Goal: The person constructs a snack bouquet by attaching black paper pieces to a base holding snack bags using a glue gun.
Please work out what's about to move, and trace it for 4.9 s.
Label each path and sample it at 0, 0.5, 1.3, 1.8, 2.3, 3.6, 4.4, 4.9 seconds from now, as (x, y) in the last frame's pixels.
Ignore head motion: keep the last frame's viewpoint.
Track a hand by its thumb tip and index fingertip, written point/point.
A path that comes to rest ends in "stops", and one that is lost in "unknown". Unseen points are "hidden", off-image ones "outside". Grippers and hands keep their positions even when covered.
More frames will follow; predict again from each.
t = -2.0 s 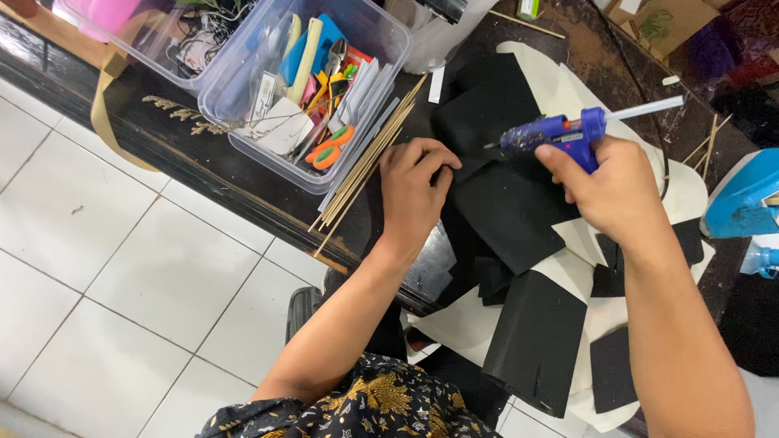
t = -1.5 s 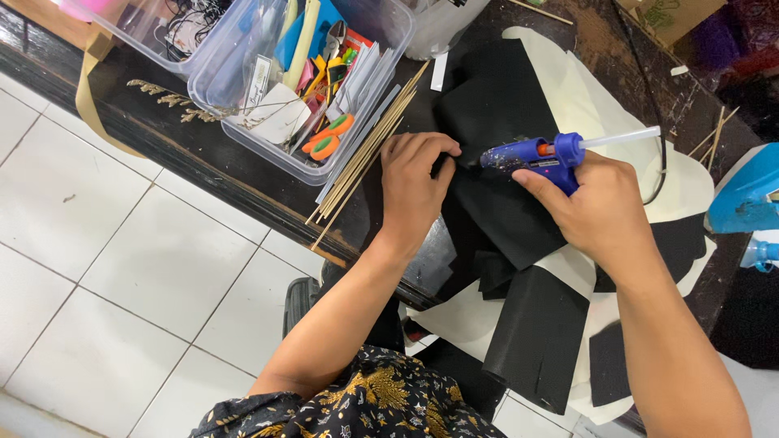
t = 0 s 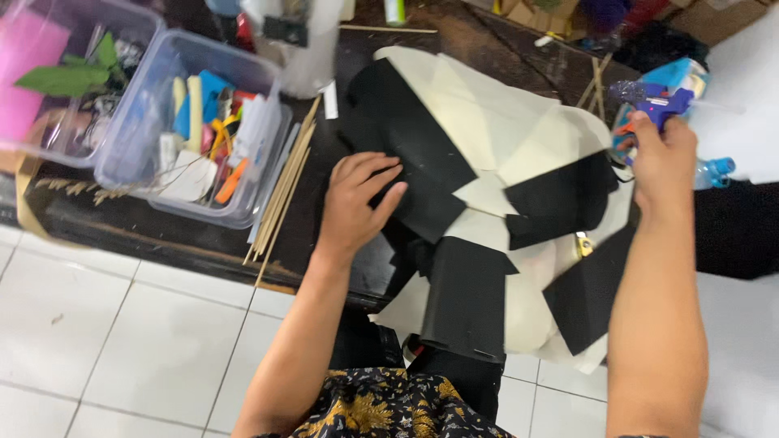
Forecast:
blue hot glue gun: (655, 107) (620, 122) (602, 117) stops
paper-wrapped snack bouquet: (477, 189) (477, 189) (462, 189) (431, 131) (497, 149) (435, 207) stops
left hand: (406, 188)/(404, 177) (425, 213)/(428, 213) (426, 277)/(429, 258) (449, 286)/(449, 268) (486, 316)/(430, 250) (426, 318)/(411, 306) (469, 299)/(469, 285) (468, 289)/(466, 286)
right hand: (636, 116)/(633, 121) (637, 99)/(630, 116) (471, 307)/(466, 290) (460, 325)/(443, 296) (517, 321)/(532, 261) (482, 301)/(474, 304) (486, 297)/(475, 289) (488, 294)/(487, 285)

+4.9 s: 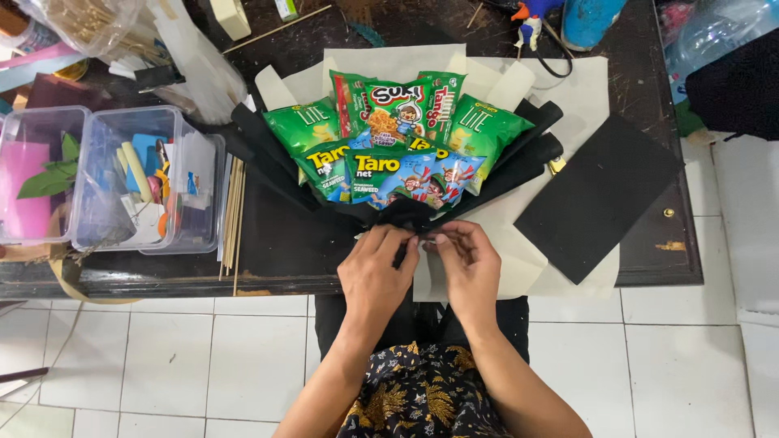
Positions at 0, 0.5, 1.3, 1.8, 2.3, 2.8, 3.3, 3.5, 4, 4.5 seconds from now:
small piece of clear tape: hidden hidden hidden hidden hidden hidden hidden (617, 7) (459, 256) (412, 238)
left hand: (414, 243)/(412, 241) (409, 243)/(404, 244) (408, 244)/(402, 248) (410, 245)/(405, 246) (405, 245)/(399, 245) (409, 246)/(404, 251) (407, 247)/(401, 254) (405, 245)/(399, 254) (402, 244)/(400, 244) (404, 245)/(403, 241)
right hand: (441, 242)/(440, 232) (447, 235)/(452, 227) (528, 205)/(544, 186) (508, 199)/(478, 191) (437, 258)/(427, 260) outside outside (622, 9)/(615, 25) (471, 258)/(487, 212) (424, 245)/(430, 243)

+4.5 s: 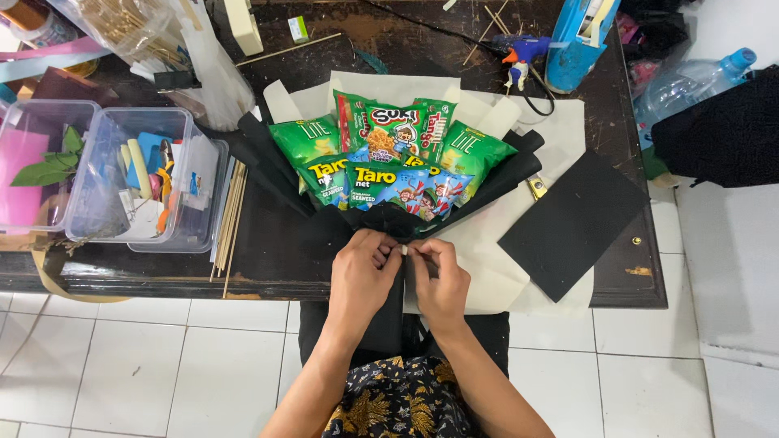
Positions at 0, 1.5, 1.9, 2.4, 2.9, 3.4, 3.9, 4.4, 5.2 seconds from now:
small piece of clear tape: (404, 249) hidden hidden (388, 242) (388, 238) hidden hidden hidden hidden
left hand: (396, 255)/(395, 251) (385, 251)/(382, 257) (377, 254)/(371, 253) (387, 246)/(382, 248) (380, 244)/(373, 245) (345, 263)/(336, 260) (365, 260)/(345, 243) (355, 246)/(344, 223) (362, 235)/(340, 230)
right hand: (414, 257)/(420, 255) (410, 249)/(406, 249) (408, 255)/(405, 251) (397, 227)/(400, 229) (402, 225)/(404, 229) (400, 264)/(409, 259) (398, 265)/(402, 249) (394, 266)/(403, 252) (395, 263)/(400, 255)

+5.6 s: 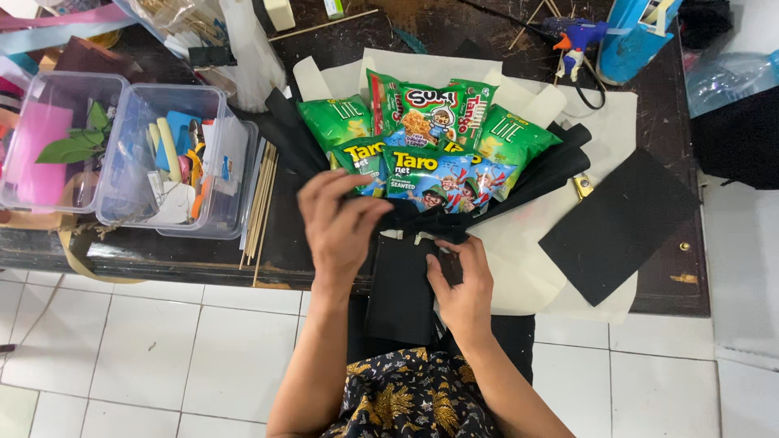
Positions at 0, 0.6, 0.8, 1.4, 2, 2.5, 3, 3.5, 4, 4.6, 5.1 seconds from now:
left hand: (393, 208)/(382, 211) (402, 212)/(392, 213) (400, 216)/(396, 217) (399, 222)/(392, 222) (387, 215)/(377, 218) (401, 218)/(394, 207) (453, 237)/(445, 216) (384, 220)/(388, 229) (426, 212)/(416, 209) (376, 247)/(346, 229) (401, 249)/(384, 239)
right hand: (435, 259)/(439, 250) (433, 259)/(439, 249) (433, 258)/(439, 248) (433, 260)/(438, 248) (432, 260)/(438, 247) (435, 258)/(440, 245) (434, 259)/(442, 247) (434, 260)/(440, 243) (433, 258)/(439, 243) (488, 239)/(490, 218) (456, 255)/(460, 252)

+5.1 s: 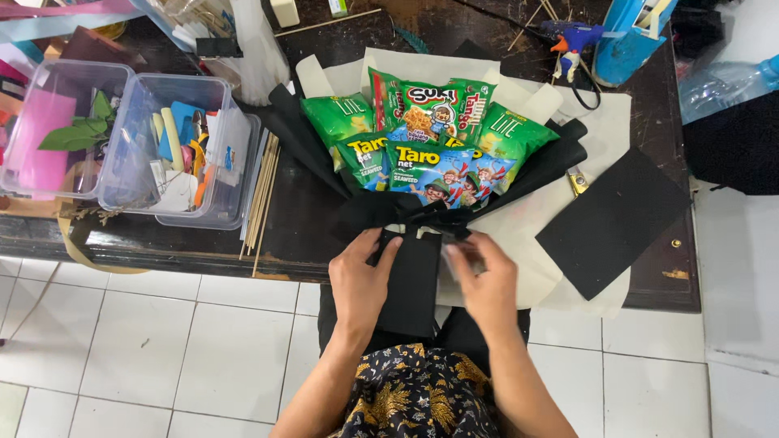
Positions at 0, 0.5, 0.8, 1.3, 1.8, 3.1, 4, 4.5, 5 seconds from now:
paper-wrapped snack bouquet: (424, 164) (433, 167) (434, 174) (427, 176) (427, 176) (395, 174) (430, 150) stops
black paper sheet: hidden hidden hidden hidden hidden (474, 59) (576, 159) (414, 276) (407, 258)
left hand: (400, 242)/(383, 233) (424, 254)/(417, 246) (422, 256)/(433, 248) (418, 256)/(429, 249) (415, 269)/(421, 263) (396, 277)/(363, 244) (437, 250)/(404, 217) (403, 294)/(414, 270) (395, 262)/(395, 248)
right hand: (454, 249)/(458, 246) (454, 259)/(451, 247) (486, 261)/(481, 251) (556, 245)/(561, 234) (552, 246)/(557, 235) (527, 79)/(499, 53) (638, 189)/(683, 159) (469, 330)/(460, 337) (526, 229)/(531, 214)

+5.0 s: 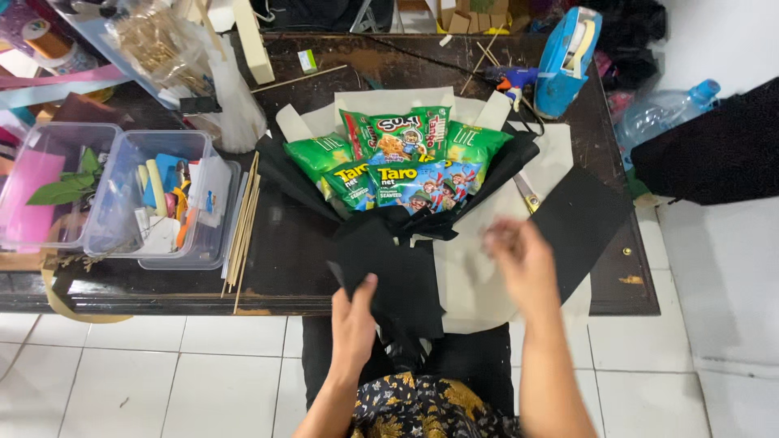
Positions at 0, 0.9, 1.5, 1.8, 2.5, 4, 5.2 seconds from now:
blue hot glue gun: (515, 78) (494, 64) stops
black paper sheet: (383, 280) (421, 297) (421, 294) (407, 299) (407, 309) (418, 273) (307, 265)
left hand: (371, 284)/(372, 272) (403, 301)/(403, 275) (405, 300)/(403, 272) (396, 303)/(400, 276) (326, 268)/(346, 254) (411, 330)/(407, 259) (262, 279)/(263, 298)
right hand: (491, 245)/(494, 230) (498, 63)/(510, 88) (524, 224)/(524, 214) (496, 282)/(494, 265) (447, 313)/(475, 333) (417, 318)/(413, 311) (407, 309)/(428, 280)

